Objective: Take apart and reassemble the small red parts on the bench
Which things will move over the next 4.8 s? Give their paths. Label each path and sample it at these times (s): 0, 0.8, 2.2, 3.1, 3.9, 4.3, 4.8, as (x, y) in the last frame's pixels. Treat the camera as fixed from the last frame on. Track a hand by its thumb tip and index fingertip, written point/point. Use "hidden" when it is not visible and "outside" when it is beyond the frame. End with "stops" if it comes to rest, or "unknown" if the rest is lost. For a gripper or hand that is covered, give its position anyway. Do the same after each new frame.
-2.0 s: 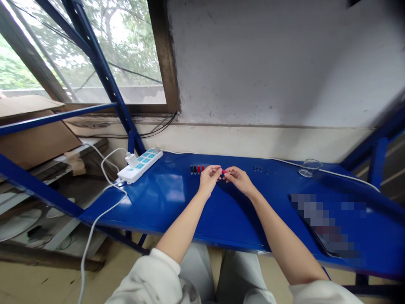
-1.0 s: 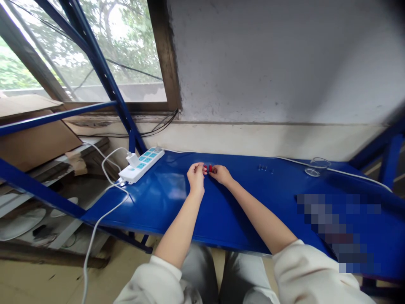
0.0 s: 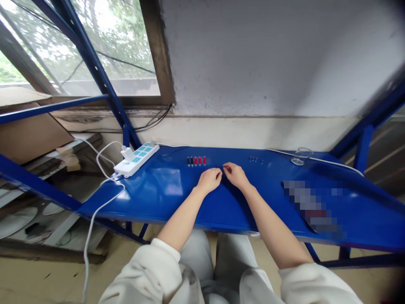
small red plastic part: (204, 160) hidden (216, 160) (219, 168) (230, 153) stops
clear plastic cap: hidden hidden (225, 160) (219, 163) hidden hidden (233, 151)
left hand: (220, 174)/(223, 176) (211, 167)/(206, 155) (212, 159)/(215, 161) (218, 163)/(219, 167) (218, 171)/(221, 173) stops
right hand: (225, 169)/(222, 167) (225, 169)/(221, 169) (233, 155)/(231, 166) (217, 171)/(218, 172) (229, 156)/(230, 157) stops

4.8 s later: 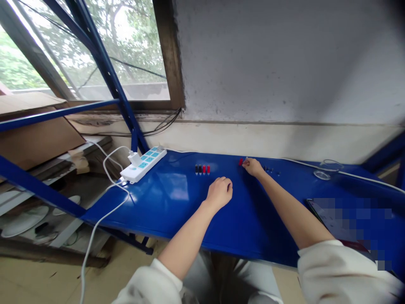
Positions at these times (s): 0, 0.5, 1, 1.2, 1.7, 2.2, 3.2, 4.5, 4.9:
small red plastic part: (209, 170) (208, 169) (208, 169) (228, 175) (231, 175) (225, 174) (231, 181) (243, 165) (242, 166)
clear plastic cap: hidden hidden hidden hidden (239, 177) (235, 174) hidden hidden (246, 166)
left hand: (231, 184)/(233, 187) (217, 179)/(209, 161) (211, 173)/(213, 169) (223, 174)/(226, 172) (227, 170)/(229, 176) (223, 168)/(222, 172) (230, 173)/(227, 176) (231, 184)/(233, 187) (232, 184)/(233, 187)
right hand: (243, 165)/(242, 165) (243, 171)/(246, 167) (237, 181)/(239, 187) (239, 173)/(238, 183) (237, 174)/(236, 180) (238, 178)/(238, 178) (230, 183)/(227, 181) (241, 167)/(242, 169) (242, 167)/(244, 170)

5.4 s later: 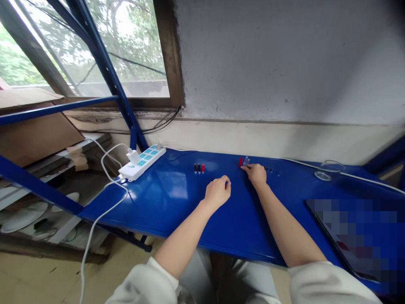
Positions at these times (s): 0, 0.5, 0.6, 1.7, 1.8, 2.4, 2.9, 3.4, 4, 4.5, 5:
small red plastic part: (203, 168) hidden hidden (232, 176) (232, 178) (220, 170) (224, 178) (230, 177) (244, 169) (241, 167) (241, 167)
clear plastic cap: hidden hidden hidden hidden hidden (230, 173) (227, 172) hidden hidden hidden (250, 169)
left hand: (229, 183)/(231, 181) (210, 175)/(202, 159) (209, 174)/(203, 160) (228, 174)/(230, 178) (228, 172)/(229, 182) (213, 165)/(217, 175) (223, 168)/(225, 176) (223, 172)/(225, 173) (225, 178)/(228, 176) stops
right hand: (242, 167)/(245, 167) (245, 169)/(250, 171) (246, 171)/(251, 172) (237, 170)/(236, 182) (237, 170)/(236, 181) (234, 171)/(235, 175) (225, 177)/(225, 181) (227, 179)/(229, 182) (242, 170)/(243, 173) (239, 169)/(241, 171) (247, 171)/(247, 173)

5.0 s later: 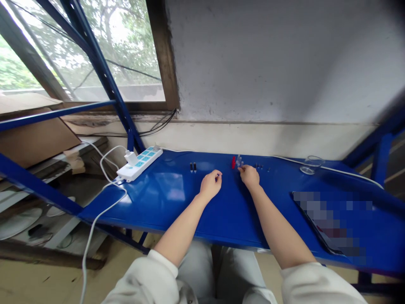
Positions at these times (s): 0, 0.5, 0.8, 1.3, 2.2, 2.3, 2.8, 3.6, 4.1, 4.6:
small black plastic part: (195, 166) (195, 166) (203, 168) (217, 170) (217, 167) (217, 167) (214, 165) (210, 167) (223, 174) (233, 171)
clear plastic cap: hidden hidden hidden hidden (223, 168) (223, 168) (221, 167) (219, 173) (243, 172) (241, 170)
left hand: (220, 176)/(223, 175) (204, 171)/(197, 158) (201, 170)/(194, 161) (213, 168)/(215, 167) (213, 165)/(214, 165) (213, 164)/(214, 165) (217, 166)/(217, 164) (214, 165)/(212, 166) (226, 177)/(224, 176) (237, 174)/(236, 173)
right hand: (239, 168)/(240, 170) (239, 170)/(242, 171) (238, 172)/(244, 173) (223, 167)/(223, 179) (224, 168)/(223, 170) (224, 169)/(224, 169) (223, 170)/(222, 169) (223, 177)/(221, 177) (243, 175)/(243, 174) (240, 173)/(241, 174)

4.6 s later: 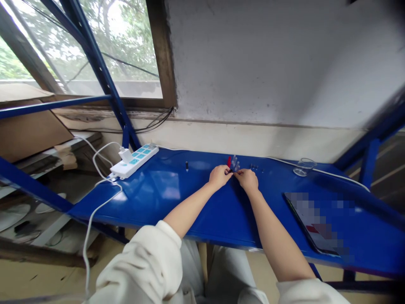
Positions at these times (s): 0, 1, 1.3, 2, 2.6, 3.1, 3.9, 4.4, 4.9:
small black plastic part: (187, 165) (187, 165) (187, 165) (187, 165) (192, 164) (206, 168) (211, 168) stops
left hand: (232, 174)/(231, 173) (230, 172)/(227, 172) (223, 168)/(222, 164) (178, 162)/(177, 158) (197, 163)/(197, 163) (209, 169)/(211, 168) (209, 168)/(210, 167) (205, 164)/(206, 167) (210, 169)/(211, 167)
right hand: (235, 173)/(236, 174) (234, 174)/(238, 174) (235, 176)/(241, 176) (212, 179)/(221, 189) (213, 173)/(214, 180) (212, 171)/(212, 179) (216, 172)/(217, 174) stops

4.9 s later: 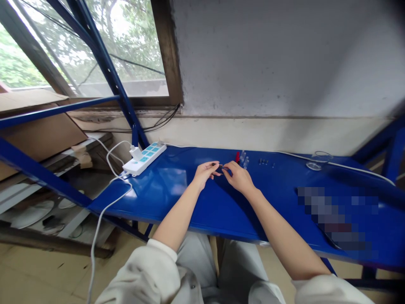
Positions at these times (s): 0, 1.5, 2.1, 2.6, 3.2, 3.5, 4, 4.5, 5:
small black plastic part: (218, 165) (239, 169) (237, 165) (219, 166) (220, 165) (223, 165) (224, 167) (227, 170) (226, 167)
clear plastic cap: (223, 167) (246, 169) (245, 172) (233, 175) hidden hidden hidden (232, 173) (232, 172)
left hand: (219, 165)/(219, 162) (242, 173)/(240, 168) (239, 166)/(238, 166) (224, 164)/(222, 165) (227, 164)/(225, 162) (228, 165)/(227, 165) (227, 167)/(226, 166) (232, 170)/(230, 169) (228, 170)/(224, 172)
right hand: (225, 170)/(223, 169) (245, 173)/(247, 174) (246, 174)/(247, 174) (233, 177)/(232, 177) (234, 176)/(232, 176) (235, 175)/(235, 175) (236, 176)/(236, 176) (231, 175)/(234, 177) (229, 173)/(228, 174)

